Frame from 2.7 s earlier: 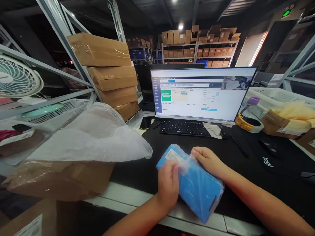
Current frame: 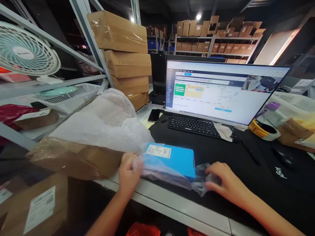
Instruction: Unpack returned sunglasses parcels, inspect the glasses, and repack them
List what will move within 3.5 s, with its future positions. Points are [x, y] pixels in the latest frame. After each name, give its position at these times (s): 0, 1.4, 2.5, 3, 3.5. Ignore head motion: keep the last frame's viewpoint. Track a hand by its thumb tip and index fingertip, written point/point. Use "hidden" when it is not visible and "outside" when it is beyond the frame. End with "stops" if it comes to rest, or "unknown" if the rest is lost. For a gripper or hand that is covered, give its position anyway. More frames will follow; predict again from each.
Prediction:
brown taped cardboard parcel: [76, 157] [76, 157] [80, 158] [89, 134] [118, 133]
white foam wrapping sheet: [103, 125] [103, 125] [99, 125] [122, 132] [145, 139]
blue sunglasses box: [170, 162] hidden [218, 151] stops
clear plastic bag: [172, 177] [151, 189] [146, 130] [170, 134] [201, 139]
left hand: [141, 160]/[139, 169] [133, 186]/[133, 190] [59, 134]/[54, 124] [28, 145]/[43, 132] [70, 156]/[78, 140]

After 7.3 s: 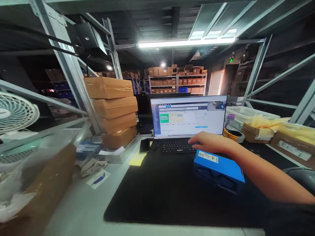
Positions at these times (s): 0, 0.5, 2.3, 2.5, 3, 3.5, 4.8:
white foam wrapping sheet: [94, 175] [118, 178] stops
blue sunglasses box: [219, 170] [212, 164] [215, 168] [216, 173] [203, 184] [192, 188] [191, 188]
black zippered glasses case: hidden hidden [204, 167] [215, 169] [204, 184] [197, 188] [230, 164]
right hand: [195, 146]/[189, 145] [222, 178]/[214, 151] [227, 157]/[212, 164] [223, 168]/[214, 170] [207, 167]/[202, 163] [188, 153]/[192, 161] [197, 177]/[194, 173]

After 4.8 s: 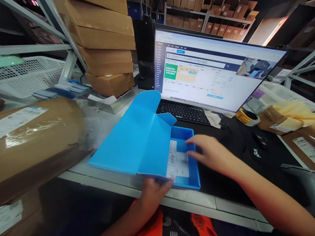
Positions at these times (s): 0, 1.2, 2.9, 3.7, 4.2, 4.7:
blue sunglasses box: [177, 157] [178, 158] [181, 171] [176, 155] [158, 147] [157, 141]
left hand: [172, 178]/[168, 169] [168, 178]/[161, 162] unknown
right hand: [187, 151]/[185, 145] [182, 174]/[181, 160] [195, 203]/[200, 170] [177, 193]/[174, 172] [164, 184]/[154, 172] [170, 168]/[155, 162]

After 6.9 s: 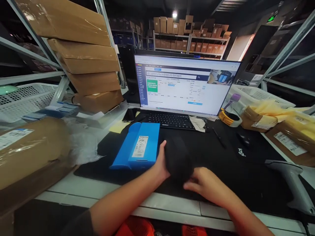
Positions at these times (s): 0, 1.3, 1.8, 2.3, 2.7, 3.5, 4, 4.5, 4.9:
black zippered glasses case: [178, 159] [180, 164] [176, 153] [177, 157] [179, 158] [183, 153] [175, 145] [181, 138] [181, 138]
grey drawstring sunglasses pouch: hidden [189, 172] [183, 148] [186, 152] [209, 150] [214, 132] [191, 143] [184, 148] [181, 165]
left hand: [166, 139]/[182, 146] [179, 173]/[180, 147] unknown
right hand: [186, 188]/[190, 189] [185, 120]/[187, 121] [181, 160]/[184, 144] [193, 153]/[186, 149] [216, 148]/[212, 148] [224, 135]/[221, 127] [210, 149]/[202, 142] [201, 149]/[191, 145] [192, 167]/[184, 172]

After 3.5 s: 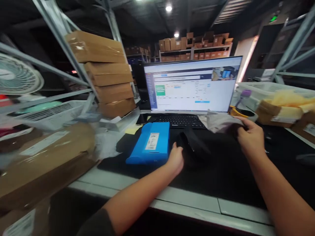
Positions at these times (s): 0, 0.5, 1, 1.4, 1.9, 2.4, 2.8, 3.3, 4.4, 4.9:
black zippered glasses case: [194, 149] [185, 142] [191, 134] stops
grey drawstring sunglasses pouch: [224, 123] [200, 134] [193, 138] [191, 152] [190, 148] [198, 166] [196, 166] [195, 161] [197, 148] [196, 145]
left hand: [184, 148]/[177, 140] [189, 149]/[176, 143] [194, 157]/[178, 142] [195, 163]/[188, 140] [190, 155]/[182, 141] [192, 158]/[197, 151] [199, 164]/[193, 157] [191, 156]/[188, 155] [194, 162]/[189, 146] [191, 154]/[185, 141]
right hand: [235, 125]/[231, 117] [220, 137]/[210, 129] [211, 137]/[200, 133] [202, 152]/[193, 156] [205, 150]/[201, 137] [198, 151]/[194, 149] [200, 153]/[194, 152] [206, 146]/[200, 145] [217, 140]/[209, 140] [220, 147]/[208, 144]

